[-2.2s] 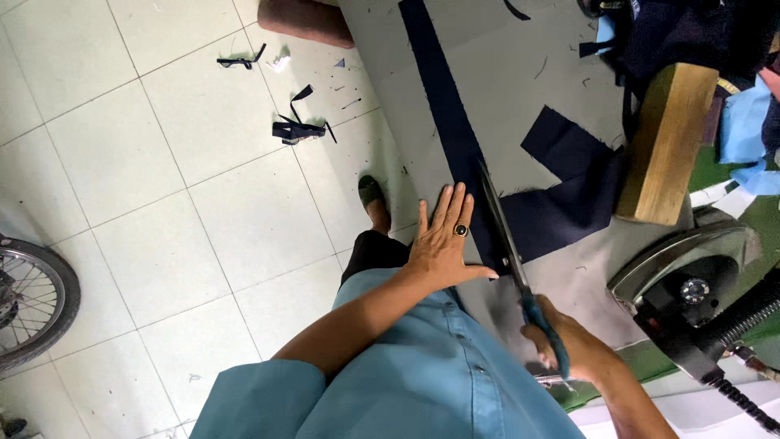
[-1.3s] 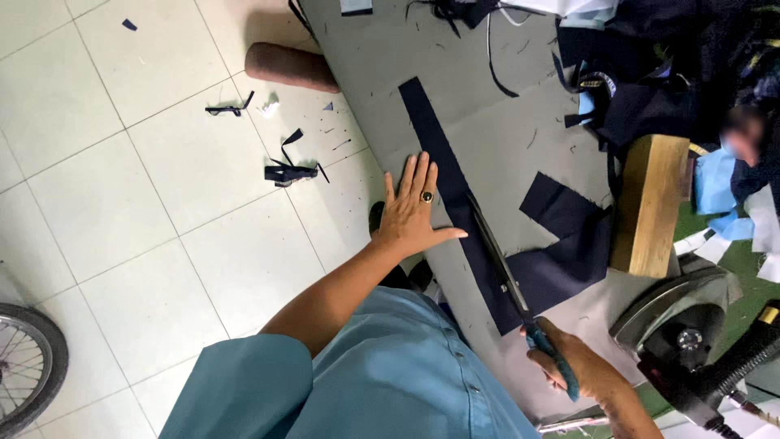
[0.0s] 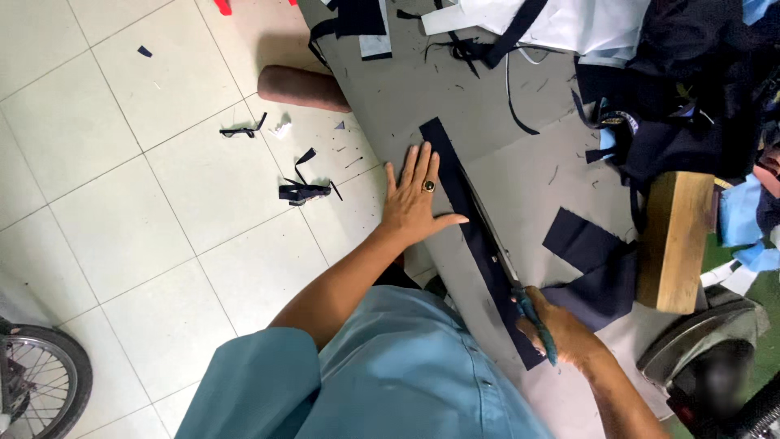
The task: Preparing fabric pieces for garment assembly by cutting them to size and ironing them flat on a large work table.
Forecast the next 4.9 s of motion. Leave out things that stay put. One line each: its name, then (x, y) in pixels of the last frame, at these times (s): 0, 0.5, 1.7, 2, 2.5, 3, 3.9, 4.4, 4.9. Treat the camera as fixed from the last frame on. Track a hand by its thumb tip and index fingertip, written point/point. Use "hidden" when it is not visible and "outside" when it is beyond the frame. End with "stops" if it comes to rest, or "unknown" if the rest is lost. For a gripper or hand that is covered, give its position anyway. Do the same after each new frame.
large tailor scissors with teal handles: (505, 265) (496, 244) (491, 224) (573, 346) (565, 395) (591, 314) stops
steam iron with black handle: (719, 372) (719, 372) (719, 372) (719, 372) (719, 372) (719, 372) (571, 372) (528, 315) (467, 189)
narrow navy fabric strip: (479, 241) (483, 243) (478, 237) (484, 244) (484, 244) (495, 247) (496, 228) (491, 208) (502, 241)
wide navy fabric piece with stepped edge: (597, 274) (597, 274) (597, 274) (597, 274) (593, 232) (574, 86) stops
left hand: (466, 218)/(434, 152) (464, 219)/(436, 153) (465, 218)/(435, 151) (509, 227)/(516, 196) (636, 206)/(613, 207) (515, 302)/(540, 288) (468, 217)/(483, 172) (444, 174)/(451, 125) (389, 119)/(380, 78)
right hand: (522, 325)/(516, 311) (501, 302)/(507, 288) (492, 278)/(498, 267) (539, 392)/(545, 393) (531, 433)/(554, 428) (580, 386)/(615, 353) (579, 363)/(596, 382) (503, 293)/(530, 321) (437, 144)/(468, 173)

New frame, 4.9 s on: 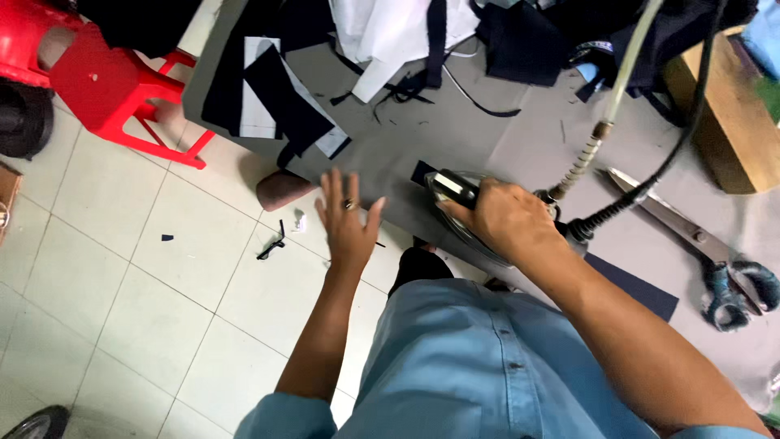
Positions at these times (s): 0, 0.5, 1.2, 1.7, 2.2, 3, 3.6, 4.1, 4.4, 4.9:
steam iron with black handle: (494, 219) (456, 197) (628, 289) (699, 350) (710, 352) (535, 220) (556, 237) (655, 305) (710, 345) outside
wooden pressing block: (731, 112) (731, 112) (731, 112) (731, 112) (735, 115) (353, 198) (456, 166) (489, 204) (558, 233) (673, 289)
narrow navy fabric strip: (573, 259) (573, 259) (540, 231) (635, 263) stops
left hand: (385, 201)/(355, 175) (359, 204)/(337, 178) (454, 216)/(441, 173) (503, 196)/(491, 153) (744, 121)/outside (362, 179)/(353, 188) (463, 166)/(456, 118) (480, 227)/(520, 205) (542, 260)/(594, 243) (650, 315)/(711, 302)
right hand: (442, 204)/(485, 204) (404, 184)/(442, 184) (609, 273)/(653, 291) (694, 323)/(721, 353) (683, 327)/(712, 355) (472, 222)/(507, 219) (493, 222)/(530, 231) (619, 283)/(656, 305) (690, 307)/(708, 343) outside

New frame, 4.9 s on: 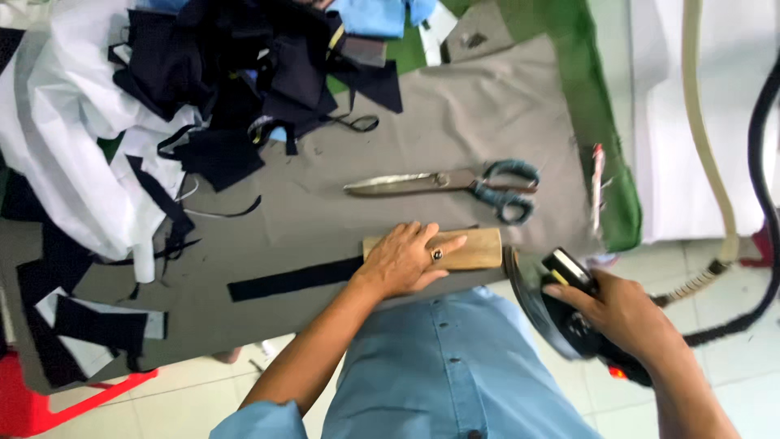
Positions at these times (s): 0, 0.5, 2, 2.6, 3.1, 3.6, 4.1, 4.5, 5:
steam iron with black handle: (570, 307) (562, 82) (523, 79) stops
wooden pressing block: (434, 251) (460, 245) (249, 218) (267, 197) (345, 125) (363, 112) stops
narrow navy fabric strip: (353, 270) (353, 270) (311, 275) (118, 317) stops
wide navy fabric piece with stepped edge: (222, 159) (222, 159) (222, 159) (222, 159) (208, 172) (264, 244) (294, 249) (325, 242) (276, 204)
left hand: (444, 276)/(463, 239) (472, 268)/(489, 233) (201, 370)/(199, 361) (156, 233)/(150, 236) (228, 191)/(218, 201) (299, 272)/(298, 277) (333, 299)/(324, 278) (307, 279)/(282, 248) (300, 275)/(284, 257)
right hand: (550, 287)/(581, 301) (562, 32)/(586, 70) (343, 229)/(355, 215) (264, 263)/(231, 215) (318, 199)/(306, 146) (403, 187)/(413, 142) (321, 241)/(314, 220) (360, 230)/(367, 226) (440, 277)/(456, 234)

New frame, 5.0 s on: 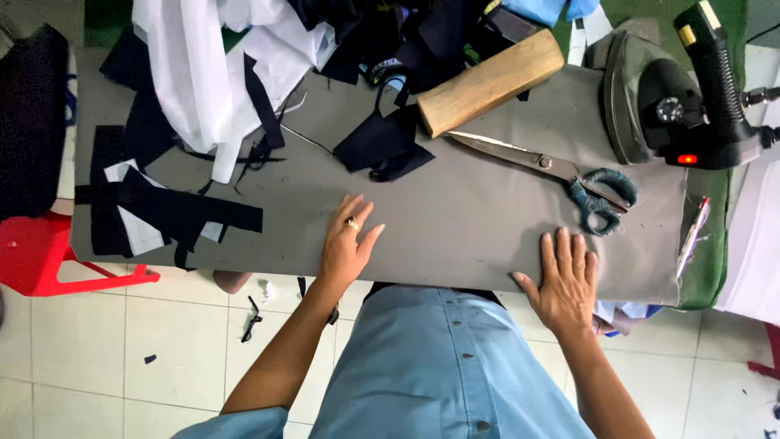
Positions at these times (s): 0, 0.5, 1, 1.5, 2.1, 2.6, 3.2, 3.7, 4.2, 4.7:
large tailor scissors with teal handles: (546, 163) (546, 163) (546, 163) (539, 164) (482, 112) (489, 111) stops
steam iron with black handle: (670, 104) (670, 104) (670, 104) (670, 104) (670, 104) (670, 104) (670, 104) (677, 118) (518, 217) (404, 206)
wooden pressing block: (490, 83) (490, 83) (494, 84) (496, 54) stops
wide navy fabric piece with stepped edge: (384, 144) (393, 144) (241, 158) (391, 202) (399, 199) (452, 218) (489, 202) (486, 206) (422, 204) (482, 210)
left hand: (382, 222)/(371, 198) (360, 134)/(358, 140) (287, 175)/(284, 176) (354, 240)/(356, 238) (379, 202)/(372, 205) (413, 212)/(410, 197) (407, 217)/(393, 189) (399, 233)/(382, 206) (374, 247)/(360, 233) (300, 265)/(290, 256)
right hand: (514, 270)/(544, 234) (515, 247)/(549, 216) (482, 136)/(489, 84) (535, 189)/(553, 147) (480, 149)/(493, 123) (530, 228)/(540, 217) (668, 137)/(702, 112) (680, 78)/(710, 113) (475, 219)/(510, 214) (340, 223)/(376, 204)

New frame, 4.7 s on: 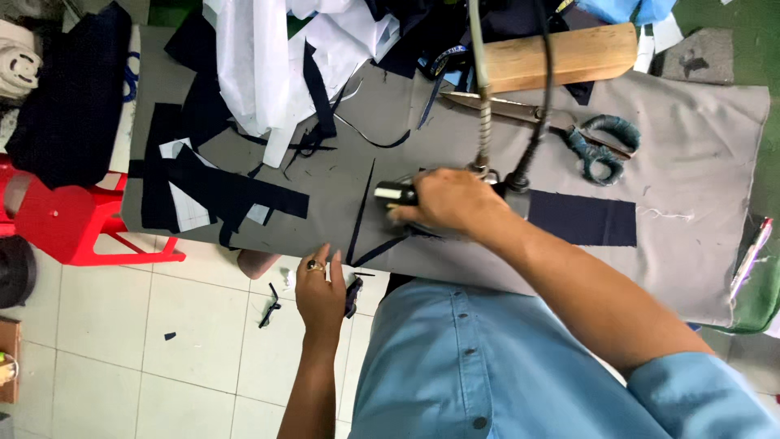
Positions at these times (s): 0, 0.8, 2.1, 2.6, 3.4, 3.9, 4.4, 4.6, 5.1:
steam iron with black handle: (448, 205) (606, 220) (614, 217) (485, 214) (656, 237) (738, 142) (729, 132) stops
wooden pressing block: (555, 57) (557, 56) (436, 185) (408, 175) (471, 206) (608, 215) (413, 182) (359, 150) (339, 137)
wide navy fabric piece with stepped edge: (542, 215) (542, 215) (542, 215) (542, 215) (542, 215) (542, 215) (542, 215) (555, 217) (522, 231)
left hand: (340, 256)/(330, 246) (499, 98)/(504, 78) (456, 205)/(450, 162) (409, 175)/(410, 151) (479, 231)/(488, 186) (624, 243)/(643, 210) (432, 202)/(431, 159) (383, 166)/(380, 132) (419, 220)/(427, 208)
right hand: (389, 216)/(423, 201) (573, 230)/(595, 217) (569, 230)/(598, 212) (457, 236)/(483, 222) (663, 204)/(687, 211) (751, 101)/(773, 117) (739, 133)/(756, 127) (619, 206)/(622, 192) (625, 274)/(621, 263)

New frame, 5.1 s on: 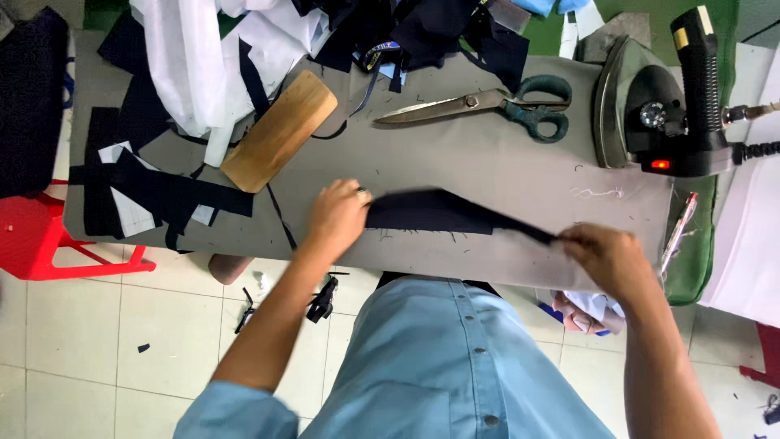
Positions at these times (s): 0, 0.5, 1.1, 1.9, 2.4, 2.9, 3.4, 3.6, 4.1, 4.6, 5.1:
steam iron with black handle: (654, 110) (654, 110) (654, 110) (654, 110) (656, 113) (559, 255) (523, 237) (517, 233) (451, 213) (393, 201) (383, 201)
wide navy fabric piece with stepped edge: (448, 211) (420, 214) (421, 223) (421, 219) (422, 217) (416, 217) (415, 218) (404, 219) (365, 206) (314, 199) (309, 201)
left hand: (365, 209)/(372, 197) (332, 183)/(333, 172) (319, 193)/(320, 192) (466, 248)/(481, 237) (457, 251)/(482, 235) (460, 251)/(481, 231) (388, 223)/(354, 190) (368, 214)/(340, 186) (339, 215)/(332, 183) (310, 213)/(302, 177) (308, 134)/(272, 97)
right hand: (561, 250)/(558, 240) (511, 221)/(512, 213) (515, 241)/(505, 239) (526, 241)/(510, 236) (668, 56)/(670, 103) (539, 252)/(569, 249) (495, 257)/(524, 243) (485, 254)/(516, 242) (406, 229)/(439, 218) (333, 209)/(371, 200) (322, 210)/(366, 195)

